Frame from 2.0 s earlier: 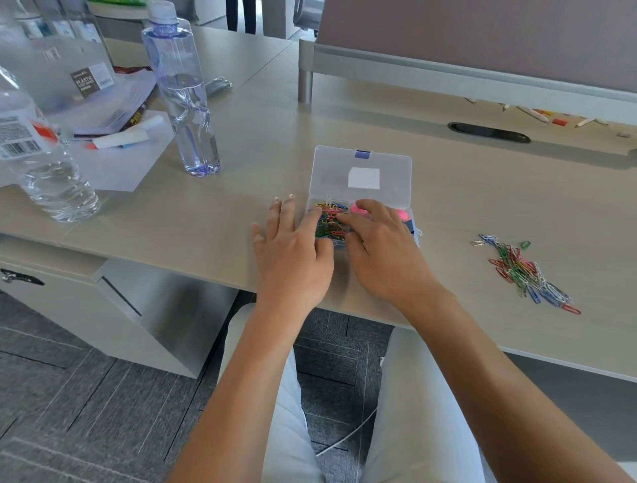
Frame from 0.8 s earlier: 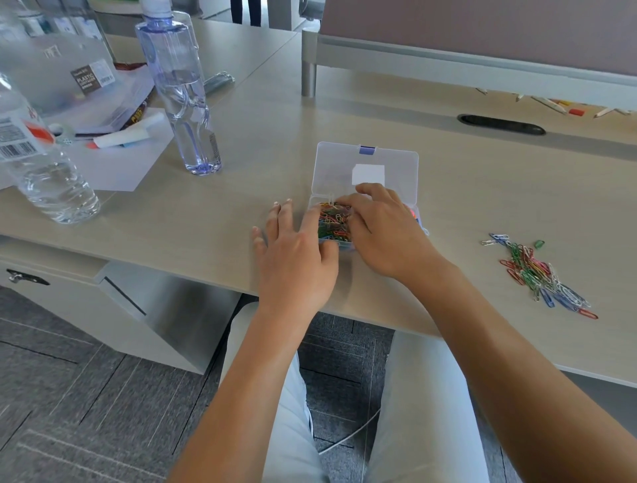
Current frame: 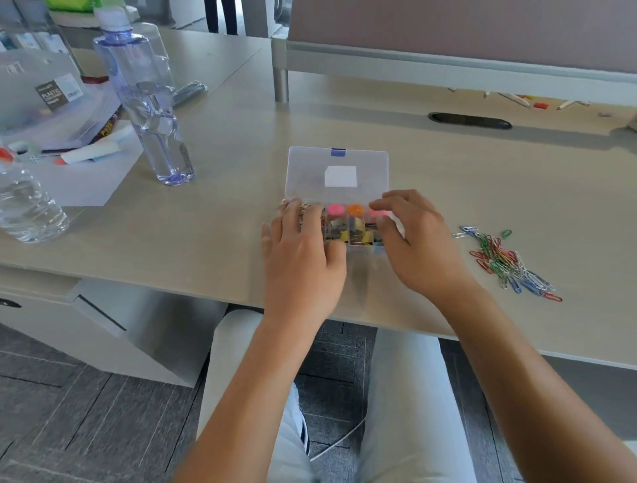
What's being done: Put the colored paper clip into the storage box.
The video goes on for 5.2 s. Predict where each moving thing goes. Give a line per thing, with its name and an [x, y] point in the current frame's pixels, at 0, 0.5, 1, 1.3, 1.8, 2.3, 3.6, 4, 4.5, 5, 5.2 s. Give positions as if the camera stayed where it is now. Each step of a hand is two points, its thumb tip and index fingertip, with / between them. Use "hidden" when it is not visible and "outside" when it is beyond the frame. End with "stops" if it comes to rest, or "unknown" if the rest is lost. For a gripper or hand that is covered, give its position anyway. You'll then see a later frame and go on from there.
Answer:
large bunch of colored paper clips: [506, 263] [506, 263] [469, 237] [484, 247] [512, 267] [504, 259] [460, 220] [418, 212] [405, 236] [407, 243] [410, 254]
small bunch of blue and green paper clips: hidden hidden hidden hidden hidden hidden [519, 262] [484, 257] [488, 257] [500, 245] [505, 240]
left hand: [324, 242]/[319, 210] [479, 268]/[485, 239] [457, 245]/[466, 217] [458, 250]/[466, 227] [578, 303]/[494, 228] [545, 265]/[502, 250] [472, 201]/[483, 196] [426, 190]/[435, 186] [414, 211]/[422, 212] [417, 217]/[427, 221] [422, 226]/[432, 233]
right hand: [386, 217]/[373, 208] [544, 284]/[574, 258] [452, 231]/[460, 208] [482, 255]/[466, 243] outside/[618, 244] outside/[620, 251] [564, 251]/[550, 238] [461, 245]/[505, 222] [473, 262]/[516, 264] [497, 250]/[502, 247] [503, 251]/[503, 246]

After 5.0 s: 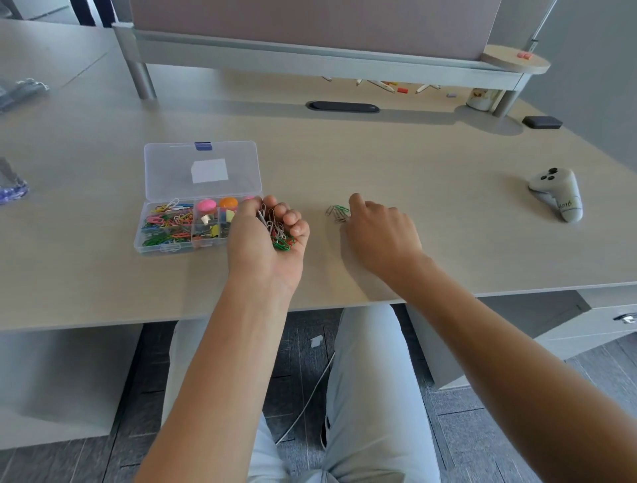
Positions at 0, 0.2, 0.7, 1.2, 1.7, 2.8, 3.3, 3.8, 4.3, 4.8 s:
large bunch of colored paper clips: [275, 227] [280, 237] [281, 231] [139, 228] [155, 212] [169, 229] stops
small bunch of blue and green paper clips: [359, 214] [363, 209] [371, 197] [240, 177] [204, 164] [175, 195] [169, 202] [161, 200] [157, 194] [169, 196]
left hand: [272, 200]/[274, 201] [278, 207]/[280, 212] [280, 202]/[285, 205] [118, 205]/[124, 203] [107, 169]/[135, 178] [9, 200]/[70, 192] [16, 211]/[67, 208] [27, 211]/[73, 210] [37, 211]/[77, 210] [47, 219]/[79, 220]
right hand: [361, 220]/[362, 216] [367, 220]/[364, 216] [374, 197]/[371, 199] [238, 178]/[241, 180] [201, 164]/[199, 166] [178, 191]/[182, 204] [166, 187]/[169, 189] [158, 171]/[172, 188] [182, 165]/[172, 180] [176, 179]/[171, 172]

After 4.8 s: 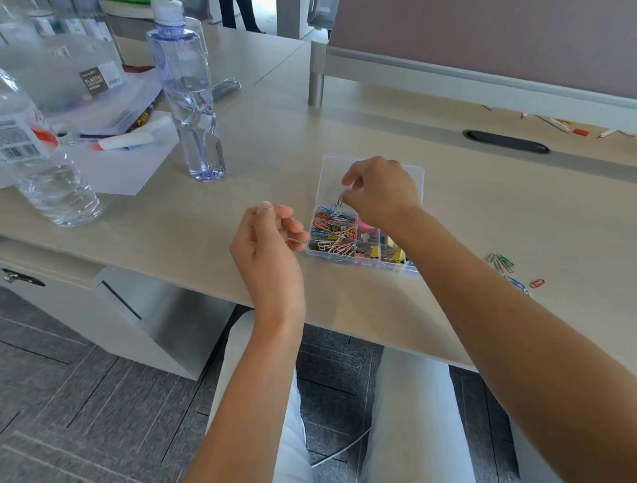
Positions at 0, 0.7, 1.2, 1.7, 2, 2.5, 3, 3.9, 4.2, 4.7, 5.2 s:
few green and dark paper clips: [500, 263] [500, 263] [500, 263] [500, 263] [500, 263] [500, 263] [511, 263] [518, 266] stops
few red, white and blue paper clips: [525, 285] [525, 285] [525, 285] [525, 285] [525, 285] [525, 285] [525, 285] [533, 295] stops
left hand: [265, 213]/[290, 220] [272, 211]/[298, 219] [274, 215]/[300, 223] [278, 216]/[305, 223] [293, 217]/[319, 225] [495, 254]/[517, 263] [496, 276]/[495, 245] [496, 270]/[512, 269] [503, 281]/[521, 267] [499, 278]/[517, 265] [502, 275]/[518, 274]
right hand: [348, 192]/[343, 184] [357, 199]/[354, 199] [349, 197]/[346, 201] [362, 205]/[338, 205] [373, 206]/[351, 208] [563, 300]/[560, 283] [555, 309]/[561, 288] [548, 306]/[552, 289] [566, 312]/[561, 295] [559, 300]/[556, 293] [546, 299]/[545, 291]

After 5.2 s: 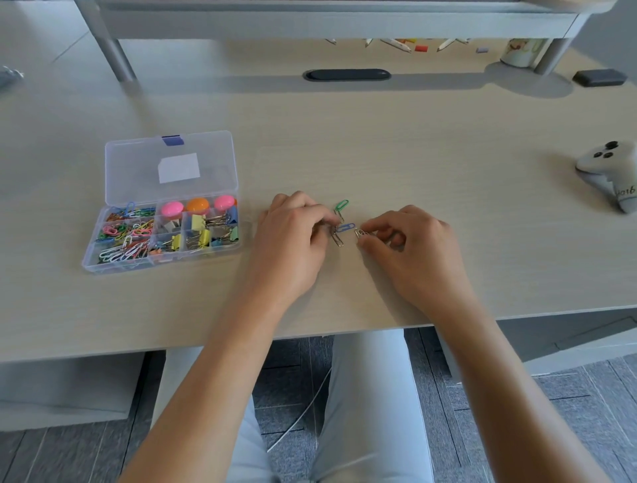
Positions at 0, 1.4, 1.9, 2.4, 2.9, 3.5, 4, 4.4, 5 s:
few red, white and blue paper clips: [358, 233] [380, 220] [401, 211] [379, 230] [358, 247] [358, 247] [369, 256] [388, 241] [419, 216]
left hand: [323, 224]/[338, 218] [327, 234]/[339, 230] [332, 239]/[333, 241] [310, 209]/[329, 210] [313, 216]/[335, 212] [303, 221]/[334, 220] [330, 230]/[340, 236] [350, 235]/[345, 237] [323, 210]/[319, 218]
right hand: [364, 236]/[364, 227] [387, 220]/[386, 226] [407, 211]/[393, 211] [387, 213]/[381, 224] [371, 250]/[370, 252] [371, 249]/[373, 251] [384, 252]/[395, 263] [411, 244]/[419, 256] [412, 198]/[408, 205]

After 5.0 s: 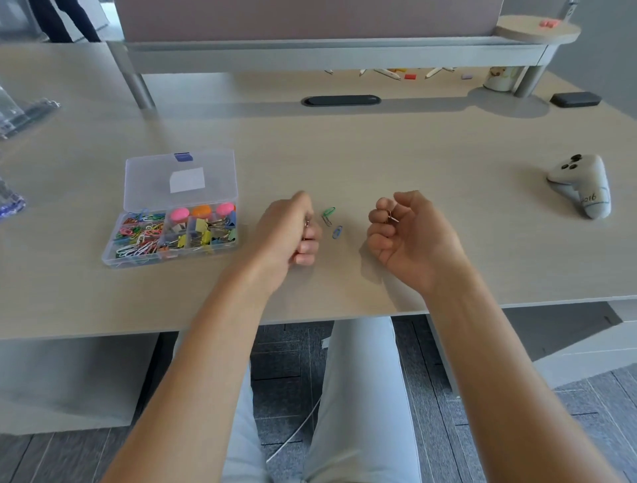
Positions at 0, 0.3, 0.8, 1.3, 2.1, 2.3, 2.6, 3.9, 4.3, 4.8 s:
few green and dark paper clips: [327, 215] [327, 215] [327, 215] [326, 215] [331, 215] [332, 216] hidden [325, 220] [267, 221] [181, 223]
few red, white and blue paper clips: [392, 218] [369, 223] [336, 229] [339, 226] [358, 236] hidden hidden [396, 212] [396, 213] [299, 212]
left hand: [307, 212]/[303, 218] [306, 204]/[294, 201] [295, 200]/[307, 199] [321, 217]/[324, 204] [326, 214]/[326, 214] [325, 212]/[324, 217] [329, 212]/[314, 217] [317, 220]/[319, 220] [323, 207]/[317, 216] [198, 204]/[201, 195]
right hand: [386, 202]/[380, 208] [344, 219]/[344, 219] [337, 232]/[342, 229] [343, 226]/[346, 226] [360, 234]/[374, 241] [363, 237]/[381, 243] [368, 220]/[375, 236] [386, 192]/[383, 193] [388, 193]/[384, 194] [293, 187]/[284, 188]

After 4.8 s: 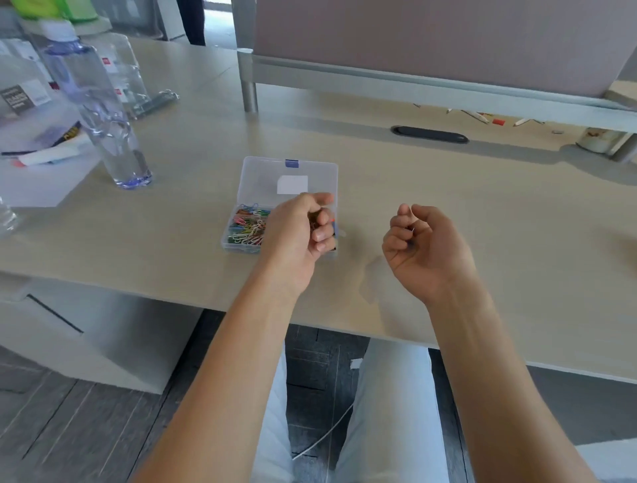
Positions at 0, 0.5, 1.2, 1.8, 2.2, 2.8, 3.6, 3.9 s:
few green and dark paper clips: [291, 223] [209, 208] [224, 190] [247, 210] stops
few red, white and blue paper clips: [411, 237] [289, 198] [261, 189] [246, 222] stops
left hand: [319, 211]/[327, 205] [197, 186]/[210, 177] [196, 162]/[224, 161] [217, 166]/[232, 160] [223, 222]/[241, 210] [229, 240]/[238, 221] [231, 249]/[241, 219] [229, 245]/[226, 210]
right hand: [405, 212]/[400, 213] [308, 165]/[278, 167] [289, 155]/[258, 159] [281, 197]/[262, 184] [268, 216]/[261, 210] [276, 230]/[256, 216] [272, 235]/[259, 220] [270, 237]/[262, 224]

